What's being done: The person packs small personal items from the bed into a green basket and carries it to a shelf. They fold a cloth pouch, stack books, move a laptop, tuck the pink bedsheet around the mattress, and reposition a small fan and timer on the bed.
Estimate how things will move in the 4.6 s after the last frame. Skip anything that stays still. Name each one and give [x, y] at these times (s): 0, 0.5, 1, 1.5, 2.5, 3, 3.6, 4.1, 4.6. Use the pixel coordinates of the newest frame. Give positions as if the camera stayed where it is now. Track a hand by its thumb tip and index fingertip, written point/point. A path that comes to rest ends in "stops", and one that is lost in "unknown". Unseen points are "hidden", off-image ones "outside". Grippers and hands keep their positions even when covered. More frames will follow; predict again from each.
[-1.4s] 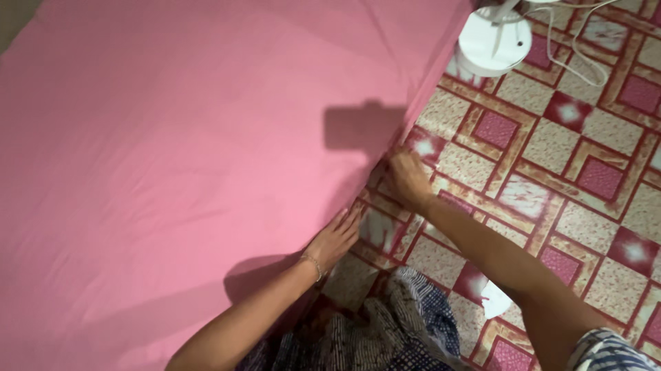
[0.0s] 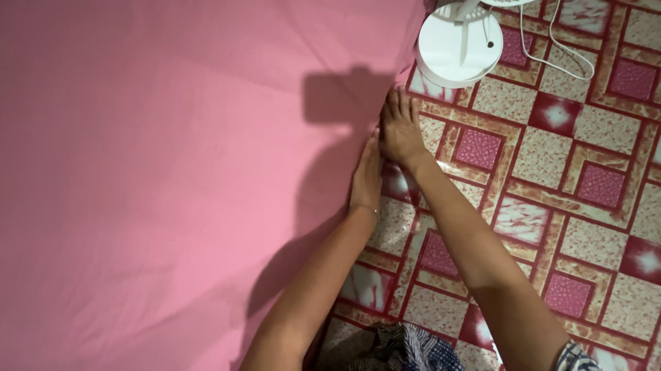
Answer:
pink bedsheet: [181, 175] [176, 165] [200, 133] stops
white paper scrap: [508, 353] [508, 353] [508, 353] [508, 353] [633, 308] [573, 265] [560, 256] [547, 128] [512, 79]
left hand: [377, 177]/[380, 143] [366, 201]/[374, 171] [341, 225]/[349, 198] [335, 237]/[335, 224] [334, 218]/[339, 205] [387, 173]/[385, 161] [375, 166]/[373, 156] [393, 127]/[393, 92] [413, 125]/[385, 74]
right hand: [376, 129]/[383, 87] [373, 126]/[374, 91] [387, 165]/[388, 130] [483, 264]/[485, 240] [607, 269]/[623, 274] [525, 258]/[524, 242] [513, 248]/[512, 238] [491, 128]/[485, 113] [474, 98]/[469, 87]

